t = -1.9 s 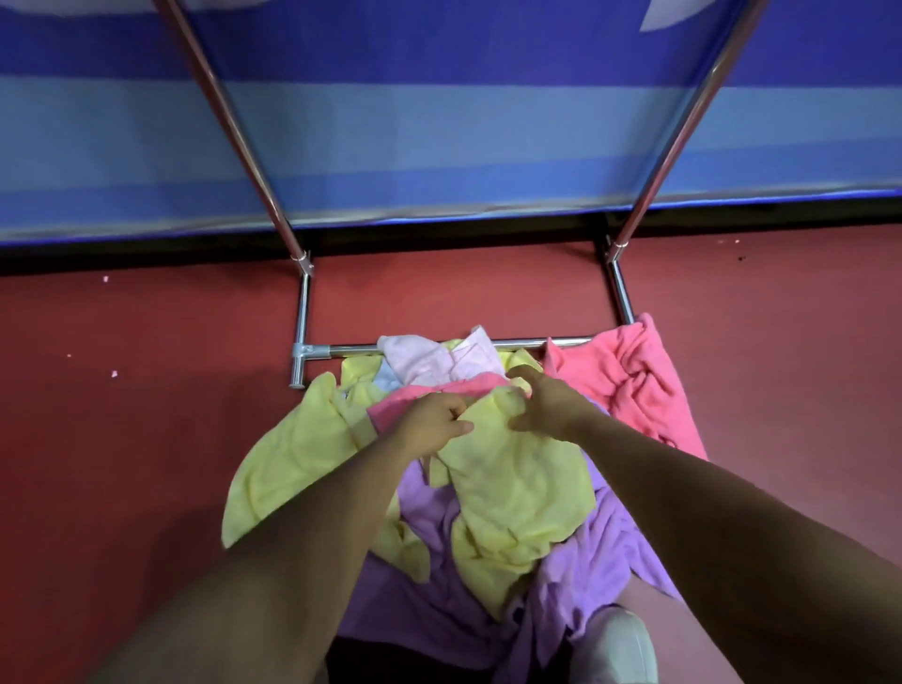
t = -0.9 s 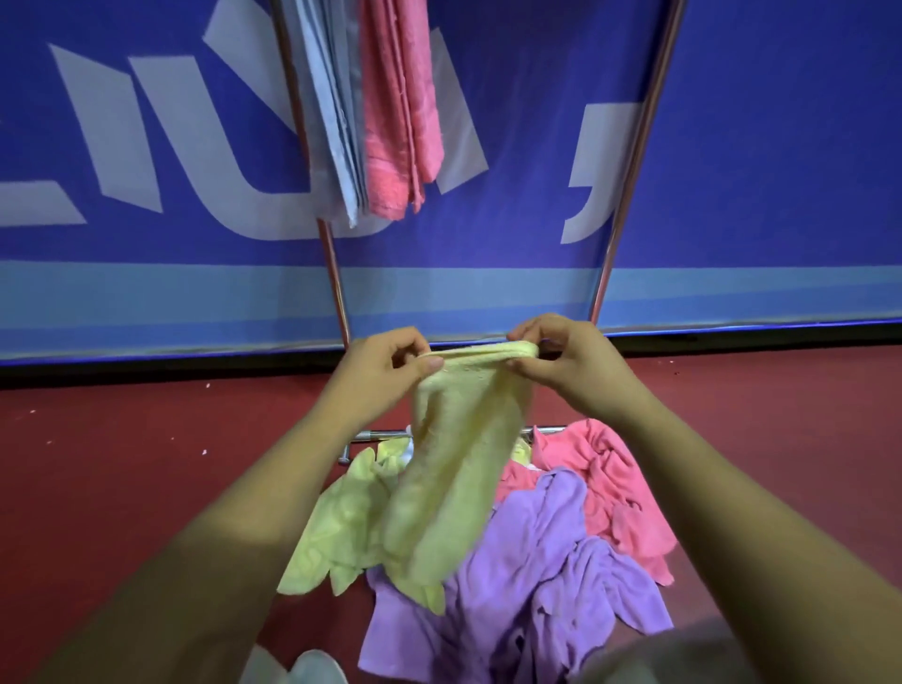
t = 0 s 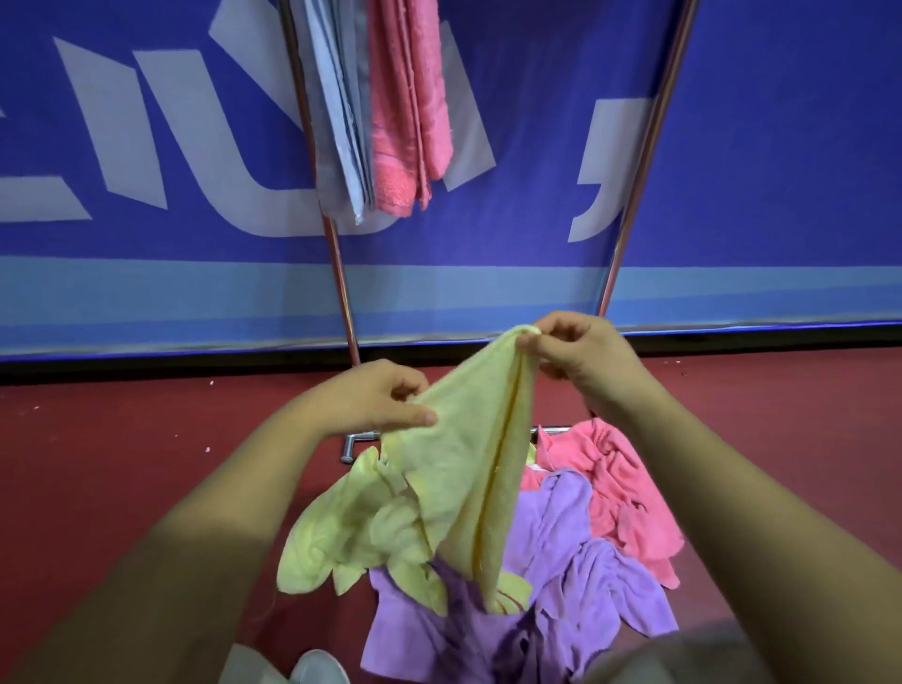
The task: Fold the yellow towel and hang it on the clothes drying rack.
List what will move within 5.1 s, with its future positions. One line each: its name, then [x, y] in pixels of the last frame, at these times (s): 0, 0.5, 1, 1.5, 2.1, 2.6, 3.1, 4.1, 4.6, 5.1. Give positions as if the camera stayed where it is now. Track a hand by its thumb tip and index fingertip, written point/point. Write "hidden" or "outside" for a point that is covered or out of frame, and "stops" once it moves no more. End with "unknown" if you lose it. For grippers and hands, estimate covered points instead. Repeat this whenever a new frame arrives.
yellow striped towel: [472, 458] [470, 474] [497, 467] [490, 457] [491, 483] [481, 490] [487, 438] [543, 256] [544, 316] [614, 295]
left hand: [440, 420]/[420, 417] [474, 388]/[465, 387] [479, 372]/[470, 391] [415, 436]/[396, 439] [465, 388]/[482, 378] [474, 373]/[471, 384] [434, 342]/[417, 357] outside outside outside
right hand: [519, 337]/[533, 343] [475, 405]/[464, 368] [497, 352]/[513, 365] [560, 310]/[567, 323] [539, 348]/[532, 343] [489, 371]/[487, 379] [543, 327]/[548, 330] outside outside outside

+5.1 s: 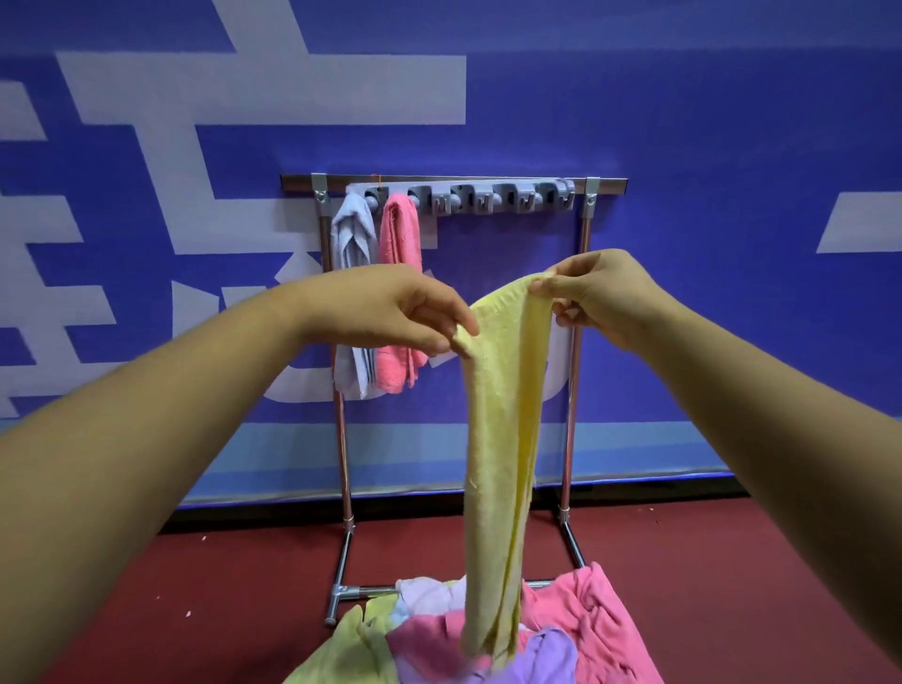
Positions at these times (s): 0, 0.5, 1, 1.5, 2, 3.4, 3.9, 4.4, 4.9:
yellow striped towel: [502, 465] [475, 490] [443, 485] [468, 466] [453, 482] [475, 460] [453, 464] [471, 418] [471, 376]
left hand: [448, 348]/[475, 340] [483, 315]/[494, 321] [464, 278]/[462, 284] [450, 320]/[435, 334] [452, 297]/[448, 288] [474, 474]/[471, 463] [478, 404]/[492, 387] [456, 420]/[455, 435] [454, 312]/[477, 312]
right hand: [530, 289]/[540, 293] [510, 301]/[510, 301] [464, 293]/[464, 300] [500, 313]/[502, 314] [490, 307]/[487, 290] [547, 265]/[548, 275] [486, 363]/[468, 384] [506, 334]/[511, 340] [508, 361]/[492, 356]

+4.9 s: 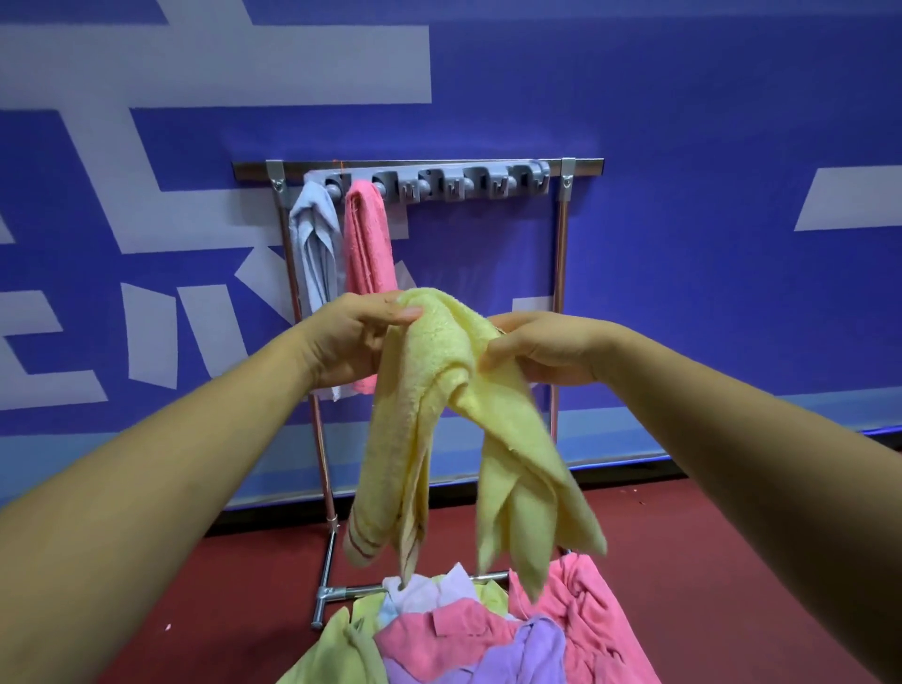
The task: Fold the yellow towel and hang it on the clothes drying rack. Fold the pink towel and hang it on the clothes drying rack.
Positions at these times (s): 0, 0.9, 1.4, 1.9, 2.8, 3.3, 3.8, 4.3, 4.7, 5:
yellow striped towel: [444, 381] [441, 198] [412, 197] [398, 251] [403, 262] [403, 355] stops
pink towel: [444, 639] [444, 639] [444, 639] [444, 639] [444, 639] [444, 639] [444, 639] [431, 649] [457, 594] [458, 532]
left hand: [419, 318]/[446, 315] [430, 202]/[426, 206] [388, 168]/[382, 176] [399, 192]/[398, 189] [411, 256]/[408, 240] [392, 444]/[391, 439] [409, 590]/[404, 590] [388, 678]/[391, 660] [413, 578]/[416, 579] [423, 500]/[423, 500]
right hand: [481, 366]/[464, 362] [461, 192]/[467, 200] [436, 160]/[431, 153] [422, 201]/[426, 211] [429, 250]/[429, 246] [460, 427]/[474, 418] [470, 579]/[484, 580] [453, 653]/[459, 647] [458, 571]/[468, 574] [454, 497]/[462, 502]

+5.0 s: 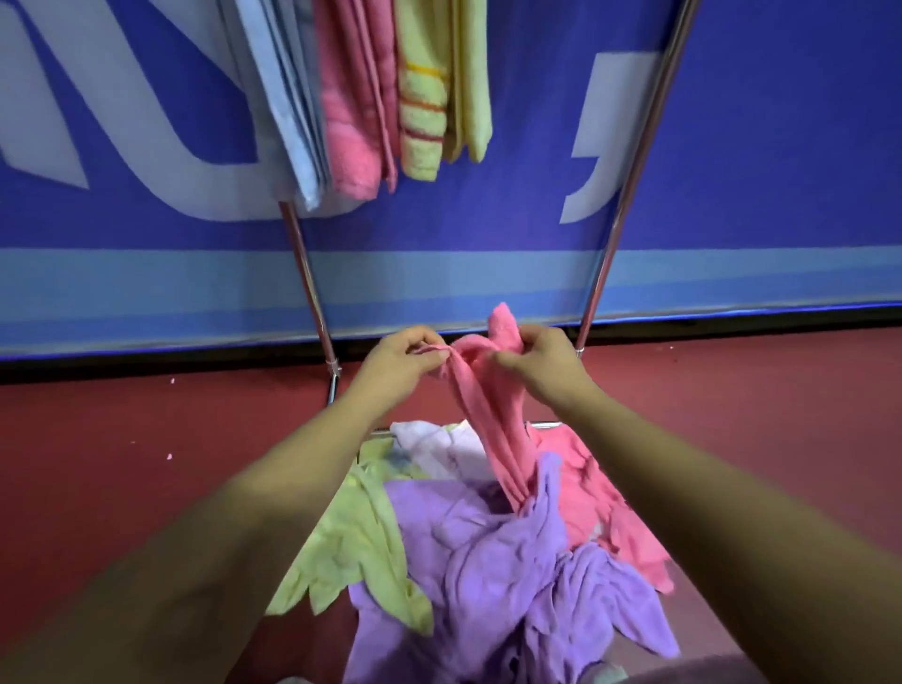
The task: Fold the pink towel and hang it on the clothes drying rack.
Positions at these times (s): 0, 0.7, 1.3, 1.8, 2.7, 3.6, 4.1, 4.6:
pink towel: [493, 402] [468, 464] [451, 500] [426, 529] [472, 479] [482, 490] [485, 432] [516, 212]
left hand: [445, 357]/[445, 358] [377, 376]/[374, 382] [434, 381]/[427, 391] [421, 379]/[425, 387] [430, 473]/[404, 486] [345, 436]/[343, 436] [293, 305]/[300, 318] outside
right hand: [489, 357]/[498, 363] [519, 345]/[506, 368] [474, 389]/[505, 405] [444, 405]/[458, 423] [503, 348]/[513, 342] [615, 375]/[639, 391] [628, 317]/[636, 332] outside

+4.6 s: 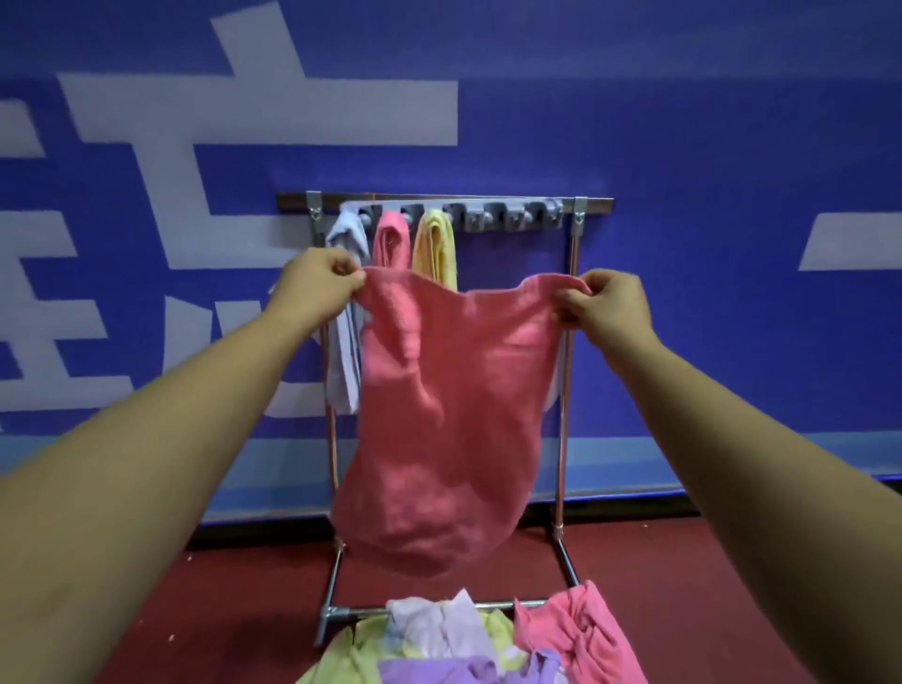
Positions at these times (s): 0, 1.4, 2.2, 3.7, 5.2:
pink towel: [451, 423] [450, 512] [469, 493] [498, 482] [472, 472]
left hand: [361, 274]/[361, 286] [461, 343]/[464, 347] [418, 359]/[399, 371] [428, 338]/[456, 332] [490, 309]/[474, 318]
right hand: [561, 295]/[564, 303] [487, 347]/[479, 349] [532, 333]/[537, 345] [545, 303]/[554, 296] [493, 314]/[489, 311]

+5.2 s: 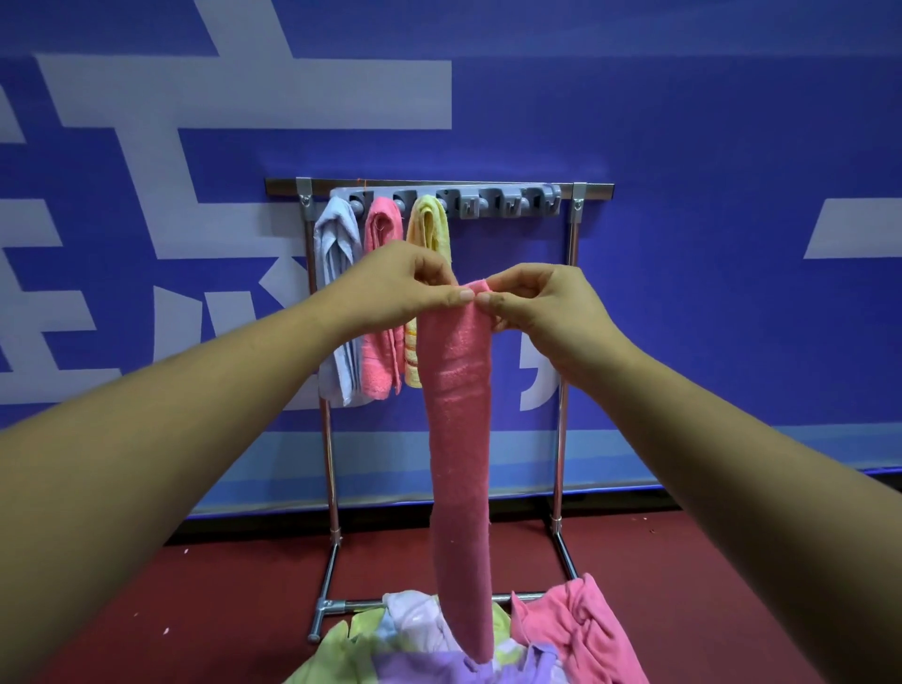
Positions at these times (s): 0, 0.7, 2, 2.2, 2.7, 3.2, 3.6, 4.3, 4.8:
pink towel: [459, 465] [456, 490] [474, 466] [473, 457] [422, 454] [457, 418] [474, 368] [497, 263] [488, 214]
left hand: [478, 293]/[462, 303] [452, 316]/[438, 322] [479, 454]/[477, 434] [469, 463]/[470, 449] [453, 388]/[474, 373] [445, 419]/[449, 431] [480, 311]/[499, 314] [475, 238]/[473, 249] [469, 179]/[468, 182]
right hand: [482, 299]/[479, 296] [497, 310]/[494, 313] [489, 251]/[486, 250] [532, 259]/[531, 263] [475, 359]/[456, 357] [520, 337]/[516, 344] [504, 318]/[494, 332] [511, 223]/[529, 225] [502, 181]/[509, 186]

